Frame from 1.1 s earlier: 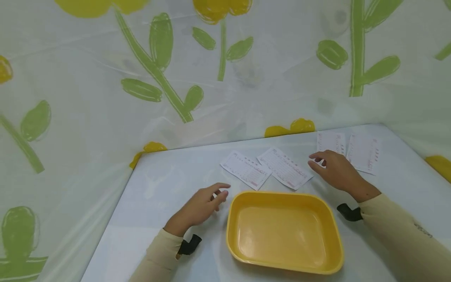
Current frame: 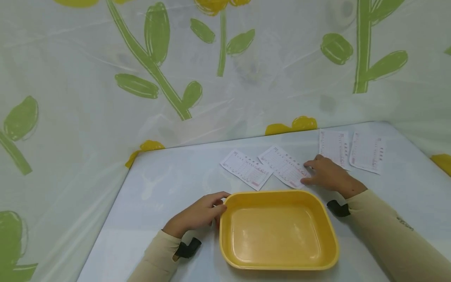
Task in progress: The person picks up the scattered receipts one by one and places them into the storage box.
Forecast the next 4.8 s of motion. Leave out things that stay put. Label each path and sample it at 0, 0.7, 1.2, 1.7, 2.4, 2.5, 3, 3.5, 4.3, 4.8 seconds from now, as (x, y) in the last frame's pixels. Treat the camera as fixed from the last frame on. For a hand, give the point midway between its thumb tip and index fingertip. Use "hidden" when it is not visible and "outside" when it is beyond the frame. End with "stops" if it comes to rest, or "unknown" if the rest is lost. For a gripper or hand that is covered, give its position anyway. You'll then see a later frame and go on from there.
white paper receipt: (285, 167) (283, 167) (284, 167) (283, 167) (287, 164) (291, 164) (302, 156) (297, 156) (278, 205) (275, 217)
right hand: (302, 175) (303, 175) (301, 177) (297, 178) (307, 168) (310, 167) (322, 155) (321, 154) (295, 190) (289, 203)

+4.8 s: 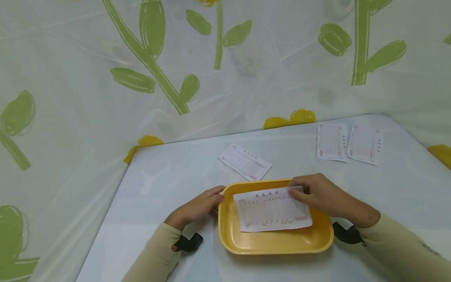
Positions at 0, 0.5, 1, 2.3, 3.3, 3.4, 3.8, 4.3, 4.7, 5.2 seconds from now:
white paper receipt: (273, 210) (270, 214) (270, 216) (268, 223) stops
white paper receipt: (245, 162) (245, 162) (245, 162) (245, 162) (244, 162) (244, 162) (243, 162) (241, 163) (238, 162) (247, 149)
right hand: (287, 196) (285, 203) (285, 206) (284, 150) (254, 160) (252, 160) (246, 165) (244, 165) (245, 161) (252, 145)

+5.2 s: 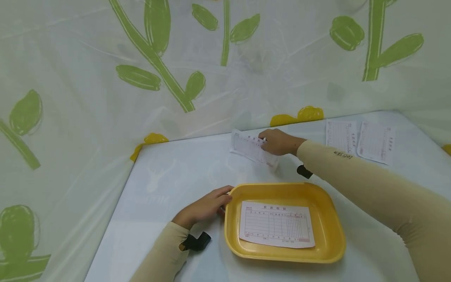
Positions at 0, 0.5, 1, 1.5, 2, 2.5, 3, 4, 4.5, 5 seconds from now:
white paper receipt: (255, 149) (269, 138) (276, 146) (279, 173) (278, 197) (282, 213) (279, 218) stops
yellow plastic storage box: (285, 223) (284, 221) (284, 218) (283, 214) stops
right hand: (259, 144) (277, 128) (286, 140) (287, 164) (283, 188) (283, 201) (278, 209) (298, 176) (340, 142) (368, 135)

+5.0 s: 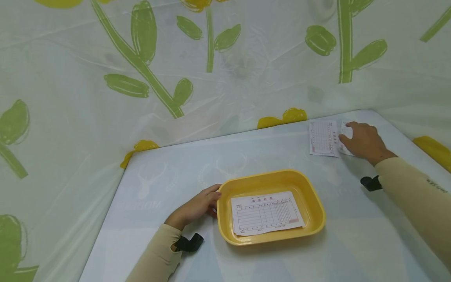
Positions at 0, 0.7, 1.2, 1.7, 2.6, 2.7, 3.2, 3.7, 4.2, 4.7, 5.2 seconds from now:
white paper receipt: (355, 137) (354, 135) (353, 134) (352, 133) (345, 130) (345, 130) (344, 124) (335, 126) (317, 132) (300, 145) (285, 165)

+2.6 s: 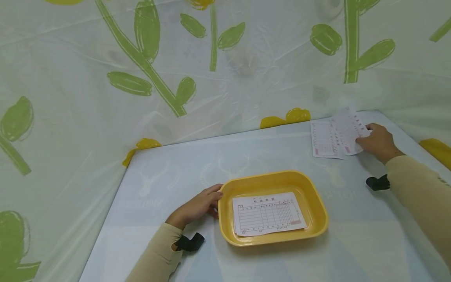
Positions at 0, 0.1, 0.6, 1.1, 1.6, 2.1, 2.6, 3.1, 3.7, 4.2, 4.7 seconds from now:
white paper receipt: (350, 132) (350, 131) (349, 125) (340, 128) (322, 134) (304, 147) (288, 167) (272, 182) (266, 200) (266, 207) (268, 209)
right hand: (366, 134) (368, 134) (371, 130) (363, 129) (340, 133) (318, 146) (301, 164) (286, 178) (274, 193) (274, 200) (274, 202)

